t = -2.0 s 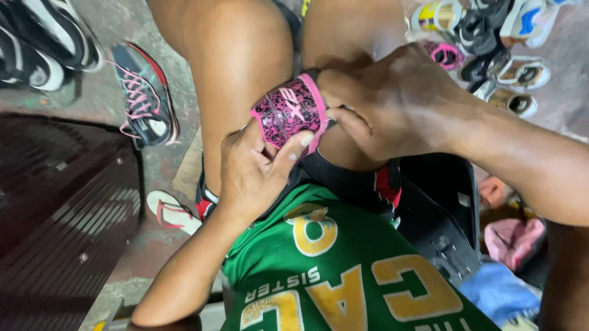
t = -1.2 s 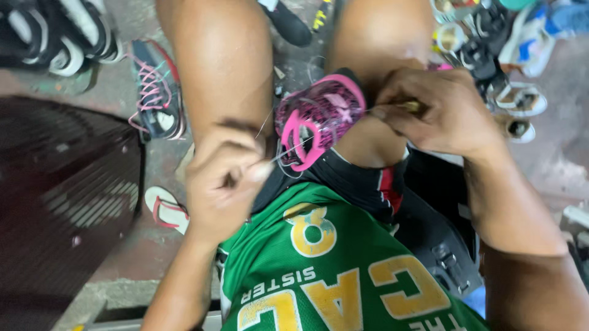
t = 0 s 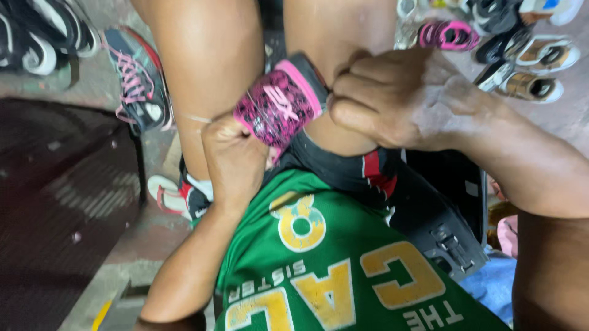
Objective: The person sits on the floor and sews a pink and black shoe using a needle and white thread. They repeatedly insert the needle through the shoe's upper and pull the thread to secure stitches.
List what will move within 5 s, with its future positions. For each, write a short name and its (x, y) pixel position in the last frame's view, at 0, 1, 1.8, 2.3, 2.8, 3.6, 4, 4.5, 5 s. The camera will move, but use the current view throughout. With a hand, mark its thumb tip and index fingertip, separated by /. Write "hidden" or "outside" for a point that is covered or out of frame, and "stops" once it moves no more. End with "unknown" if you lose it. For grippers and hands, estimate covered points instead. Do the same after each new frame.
pink and black patterned shoe: (281, 103) (281, 106) (309, 99) (276, 99) (273, 101) (278, 106) stops
sewing awl with yellowish handle: (331, 95) (385, 79) (377, 114) (336, 117) (341, 113) (348, 106) (355, 99) (351, 108) (362, 114)
white thread: (201, 120) (340, 95) (319, 111) (332, 138) (334, 113) (221, 151) (222, 144) (213, 143) (234, 137)
left hand: (271, 121)/(274, 136) (251, 140)/(257, 126) (304, 125)/(296, 105) (344, 152)/(323, 63) (351, 153)/(307, 42) (178, 150)/(155, 175) (190, 162)/(189, 167) (134, 147)/(112, 157) (236, 143)/(222, 162)
right hand: (354, 113)/(352, 108) (362, 96)/(422, 69) (347, 129)/(357, 105) (360, 104)/(357, 95) (515, 54)/(499, 29) (301, 129)/(318, 76) (305, 120)/(327, 71) (314, 129)/(330, 65) (335, 130)/(349, 86)

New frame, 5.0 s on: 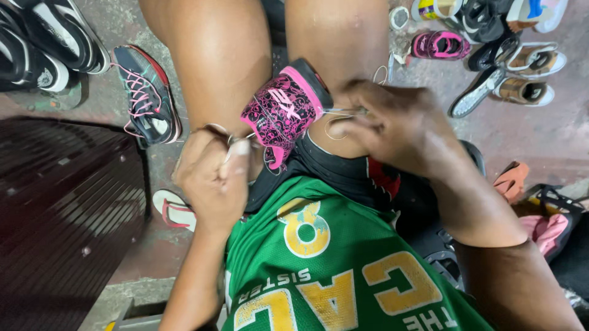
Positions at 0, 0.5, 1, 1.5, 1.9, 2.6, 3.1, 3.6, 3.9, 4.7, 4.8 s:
pink and black patterned shoe: (283, 110) (274, 111) (280, 104) (300, 91) (307, 92) (306, 91) (301, 86) (301, 88) (312, 97) (309, 91) (308, 93)
sewing awl with yellowish handle: (359, 114) (336, 101) (357, 77) (395, 84) (415, 134) (384, 128) (384, 114) (373, 103) (406, 99) (389, 105) (379, 107)
white thread: (241, 138) (233, 129) (226, 127) (369, 126) (363, 114) (363, 114) (363, 114) (256, 115) (210, 124) (217, 103) (223, 98)
left hand: (243, 146)/(230, 165) (256, 139)/(241, 150) (240, 142)/(218, 161) (302, 105)/(282, 106) (304, 110)/(302, 92) (305, 119)/(298, 99) (300, 114)/(289, 95) (265, 116)/(261, 105) (98, 143)/(89, 143) (286, 116)/(284, 122) (288, 120)/(279, 133)
right hand: (334, 130)/(345, 89) (305, 105)/(323, 114) (330, 79)/(338, 93) (399, 52)/(381, 65) (392, 117)/(380, 104) (380, 125)/(364, 109) (366, 111)/(359, 102) (347, 102)/(359, 84) (378, 102)/(386, 94) (373, 108)/(371, 101) (367, 113)/(368, 107)

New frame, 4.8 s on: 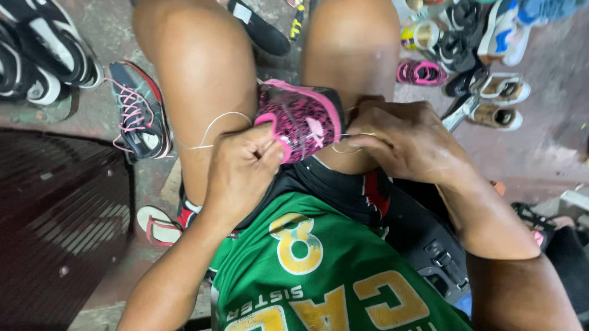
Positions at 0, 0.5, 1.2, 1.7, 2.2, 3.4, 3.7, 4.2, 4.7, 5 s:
pink and black patterned shoe: (299, 121) (299, 125) (300, 125) (303, 125) (319, 116) (289, 123) (287, 117) (292, 127) stops
sewing awl with yellowish handle: (364, 136) (351, 142) (370, 128) (406, 142) (375, 167) (367, 166) (364, 165) (355, 149) (388, 160) (373, 151)
white thread: (219, 124) (218, 130) (222, 126) (343, 145) (338, 145) (332, 149) (335, 163) (224, 158) (349, 144) (337, 149)
left hand: (280, 146)/(271, 157) (282, 146)/(279, 160) (276, 150)/(276, 156) (287, 160)/(285, 153) (328, 146)/(327, 129) (364, 196)/(333, 85) (352, 177)/(337, 106) (170, 172)/(161, 203) (262, 171)/(248, 153) (247, 171)/(235, 187)
right hand: (353, 141)/(354, 136) (345, 147)/(356, 141) (344, 143)/(384, 122) (372, 155)/(426, 143) (346, 186)/(357, 145) (478, 95)/(486, 66) (360, 179)/(352, 139) (317, 173)/(339, 123) (362, 183)/(369, 105) (349, 159)/(355, 139)

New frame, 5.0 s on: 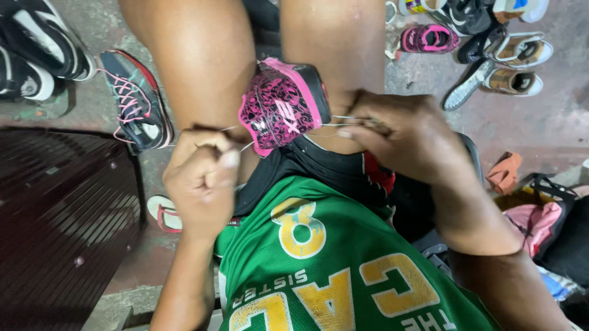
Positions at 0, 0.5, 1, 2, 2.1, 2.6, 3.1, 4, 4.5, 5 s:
pink and black patterned shoe: (283, 106) (276, 99) (282, 95) (278, 46) (277, 44) (271, 34) (262, 37) (270, 41) (276, 44) (273, 52)
sewing awl with yellowish handle: (368, 123) (310, 136) (339, 116) (378, 118) (380, 118) (348, 96) (355, 87) (373, 80) (361, 89) (363, 99)
white thread: (331, 124) (324, 83) (306, 91) (359, 52) (359, 52) (359, 52) (359, 52) (328, 118) (340, 121) (344, 96)
left hand: (234, 152)/(223, 170) (253, 139)/(238, 153) (277, 143)/(255, 139) (290, 89)/(283, 67) (291, 91)/(284, 69) (286, 81)/(270, 64) (260, 98)/(248, 73) (210, 92)/(223, 90) (259, 90)/(256, 42) (256, 101)/(246, 95)
right hand: (343, 133)/(348, 111) (281, 130)/(306, 133) (300, 113)/(314, 114) (354, 104)/(338, 87) (355, 101)/(341, 87) (346, 90)/(334, 77) (331, 85)/(333, 71) (350, 75)/(354, 76) (345, 85)/(353, 83) (342, 102)/(344, 88)

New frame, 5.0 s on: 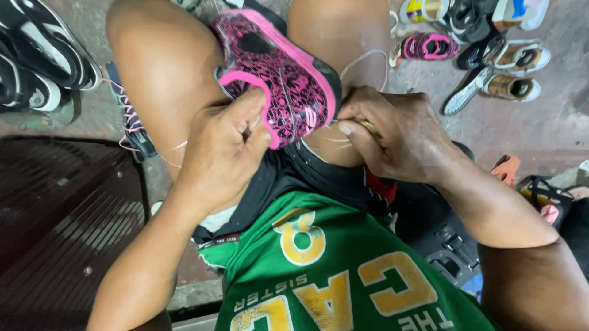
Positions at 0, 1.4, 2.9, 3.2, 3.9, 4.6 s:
pink and black patterned shoe: (279, 81) (286, 89) (288, 93) (287, 90) stops
sewing awl with yellowish handle: (364, 125) (384, 129) hidden hidden (364, 151) (379, 144)
white thread: (345, 115) (358, 107) (345, 136) (348, 144) (226, 154) (335, 133)
left hand: (262, 127)/(254, 122) (262, 131)/(252, 130) (361, 186)/(346, 113) (372, 187)/(354, 105) (200, 180)/(191, 192) (260, 149)/(238, 161)
right hand: (344, 127)/(345, 115) (348, 134)/(393, 123) (446, 80)/(446, 59) unknown

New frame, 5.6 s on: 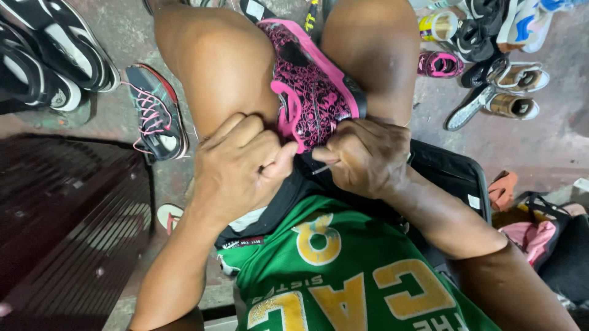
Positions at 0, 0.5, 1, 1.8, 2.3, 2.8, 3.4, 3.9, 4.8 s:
pink and black patterned shoe: (313, 87) (319, 99) (320, 98) (312, 84) (318, 96) (314, 83) (309, 92) (318, 94) (321, 99)
sewing awl with yellowish handle: (327, 167) (364, 163) (404, 158) (362, 135) (395, 137) (409, 119) (386, 129) (373, 131) (403, 132)
white thread: (367, 134) (377, 131) (213, 136) (213, 136) (249, 156) (277, 164) (209, 144) (210, 146) (372, 129)
left hand: (291, 146)/(265, 159) (326, 142)/(305, 131) (320, 136)/(315, 121) (318, 129)/(307, 112) (245, 142)/(246, 142) (243, 193)/(241, 185) (308, 133)/(291, 135) (311, 135)/(294, 141) (302, 136)/(297, 137)
right hand: (319, 143)/(339, 145) (463, 109)/(440, 102) (382, 146)/(369, 132) (367, 133)/(365, 129) (367, 132)/(376, 125) (381, 114)/(389, 118) (374, 132)/(382, 122) (368, 138)/(378, 129) (372, 142)/(419, 129)

